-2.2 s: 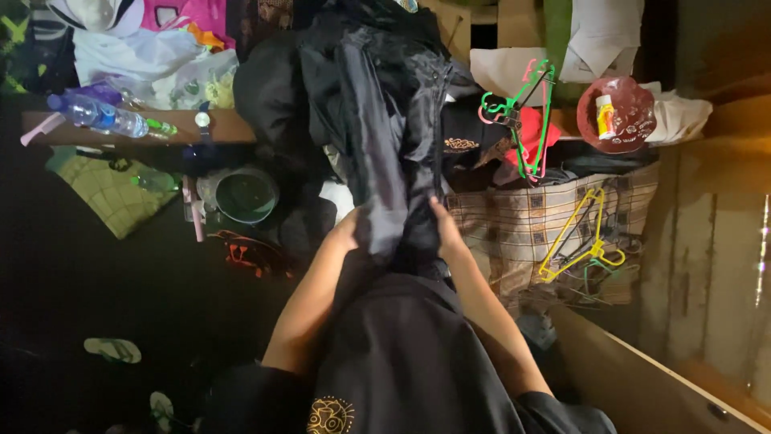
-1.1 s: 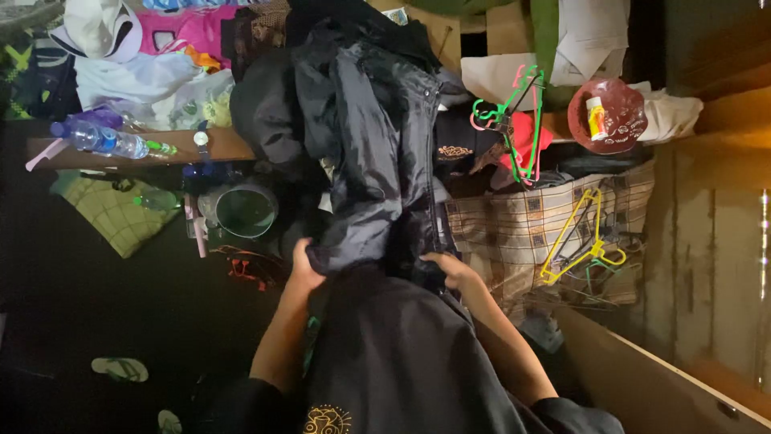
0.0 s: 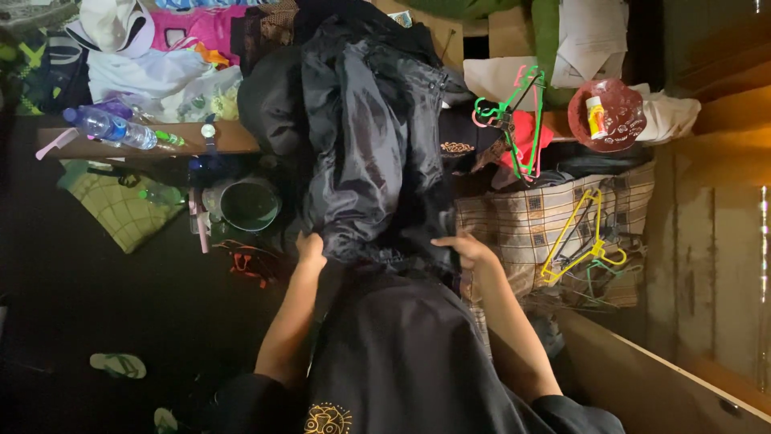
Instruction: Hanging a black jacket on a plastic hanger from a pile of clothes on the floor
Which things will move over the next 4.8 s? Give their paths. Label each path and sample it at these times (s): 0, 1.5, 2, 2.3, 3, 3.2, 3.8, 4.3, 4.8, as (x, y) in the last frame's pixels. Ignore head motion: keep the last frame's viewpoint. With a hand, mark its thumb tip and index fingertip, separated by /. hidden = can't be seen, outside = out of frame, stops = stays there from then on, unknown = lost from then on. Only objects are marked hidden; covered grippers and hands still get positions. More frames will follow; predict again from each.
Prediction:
left hand: (314, 227)/(313, 219) (342, 189)/(334, 183) (376, 206)/(367, 204) (380, 215)/(370, 208) (380, 214)/(376, 198) (369, 208)/(365, 199) (399, 229)/(393, 232) (376, 216)/(367, 208) (377, 207)/(371, 191)
right hand: (437, 239)/(432, 233) (414, 202)/(412, 196) (394, 219)/(394, 181) (397, 206)/(396, 197) (408, 195)/(410, 189) (413, 195)/(416, 185) (393, 218)/(393, 216) (391, 219)/(392, 216) (409, 200)/(409, 195)

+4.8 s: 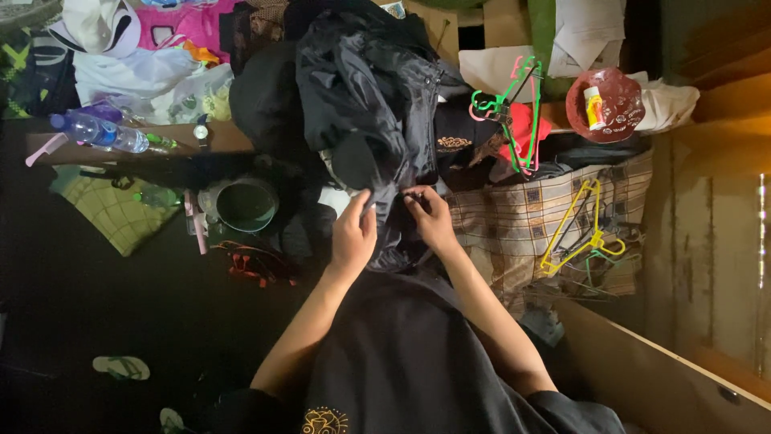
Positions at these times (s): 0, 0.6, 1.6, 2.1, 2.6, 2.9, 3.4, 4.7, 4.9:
left hand: (374, 208)/(367, 192) (395, 212)/(375, 188) (384, 194)/(381, 188) (387, 201)/(381, 192) (386, 210)/(379, 199) (381, 214)/(377, 209) (371, 222)/(369, 220) (376, 206)/(376, 203) (381, 208)/(378, 202)
right hand: (406, 200)/(406, 195) (393, 221)/(392, 212) (422, 197)/(422, 186) (418, 202)/(421, 193) (405, 217)/(399, 209) (413, 204)/(395, 173) (410, 205)/(396, 183) (407, 210)/(405, 208) (403, 206)/(403, 201)

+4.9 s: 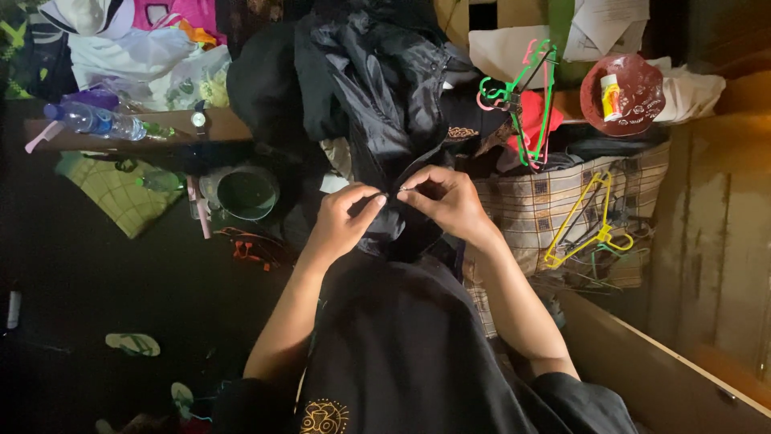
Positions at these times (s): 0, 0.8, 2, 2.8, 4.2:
black jacket with grey lining: (383, 125) (381, 122) (380, 125) (382, 117) (389, 103)
left hand: (383, 199)/(380, 193) (390, 201)/(388, 193) (389, 205)/(387, 196) (398, 213)/(398, 210) (377, 243)/(378, 240)
right hand: (406, 197)/(406, 191) (401, 198)/(398, 190) (401, 207)/(401, 198) (403, 200)/(409, 194) (443, 98)/(433, 103)

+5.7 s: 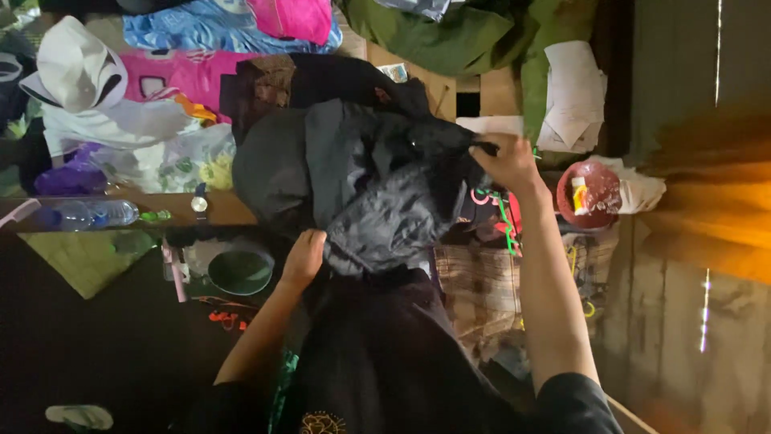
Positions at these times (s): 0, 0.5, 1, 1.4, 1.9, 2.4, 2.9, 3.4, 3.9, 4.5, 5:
black jacket with grey lining: (379, 183) (364, 185) (356, 184) (356, 178) (362, 179) (363, 180) (373, 180) (373, 183) (376, 186) (388, 178) (387, 173)
left hand: (324, 242)/(323, 234) (360, 242)/(361, 234) (397, 198)/(384, 174) (392, 192)/(394, 181) (397, 196)/(397, 187) (398, 199)/(397, 189) (383, 230)/(388, 224) (382, 220)/(386, 212) (386, 253)/(390, 248) (387, 251)/(385, 248) (380, 236)/(378, 232)
right hand: (470, 153)/(484, 144) (413, 176)/(406, 155) (393, 185)/(398, 166) (395, 191)/(408, 165) (415, 191)/(411, 184) (407, 188)/(407, 179) (434, 146)/(437, 140) (391, 184)/(405, 203) (443, 139)/(444, 160) (409, 189)/(413, 194) (406, 208)/(397, 196)

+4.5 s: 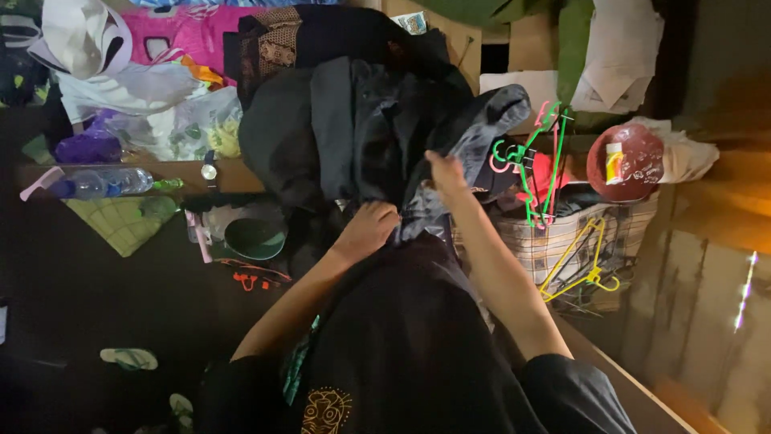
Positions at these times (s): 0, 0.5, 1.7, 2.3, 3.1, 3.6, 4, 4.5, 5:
black jacket with grey lining: (398, 145) (396, 140) (378, 161) (416, 190) (411, 215) (413, 231) (395, 199) (395, 194) (401, 186)
left hand: (396, 223)/(394, 220) (388, 208)/(387, 203) (387, 214)/(383, 198) (456, 303)/(474, 281) (387, 243)/(380, 238) (414, 240)/(411, 222) (421, 245)/(422, 227) (423, 250)/(428, 233) (426, 240)/(422, 225)
right hand: (420, 156)/(425, 161) (417, 177)/(406, 165) (395, 196)/(391, 182) (476, 275)/(474, 263) (457, 331)/(458, 322) (496, 307)/(499, 304) (458, 246)/(456, 238) (445, 242)/(452, 232) (439, 217)/(439, 209)

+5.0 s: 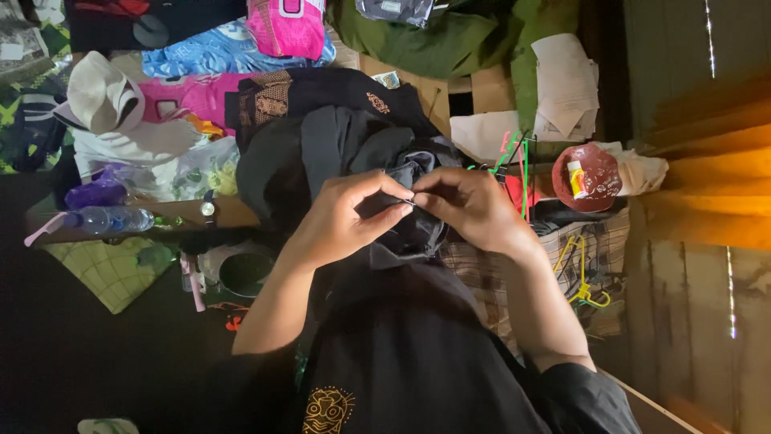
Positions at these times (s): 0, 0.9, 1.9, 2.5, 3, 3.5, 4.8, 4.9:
black jacket with grey lining: (383, 171) (418, 162) (398, 169) (411, 169) (401, 177) (389, 182) (379, 183) (380, 183)
left hand: (408, 210)/(403, 196) (398, 195)/(351, 160) (378, 203)/(371, 192) (329, 184)/(321, 174) (397, 202)/(395, 192) (475, 182)/(499, 161) (439, 196)/(437, 194) (439, 197)/(438, 194)
right hand: (420, 201)/(419, 195) (683, 211)/(666, 221) (563, 133)/(556, 133) (658, 126)/(646, 122) (531, 157)/(530, 157) (492, 170)/(493, 169) (520, 162)/(518, 163) (521, 162)/(519, 162)

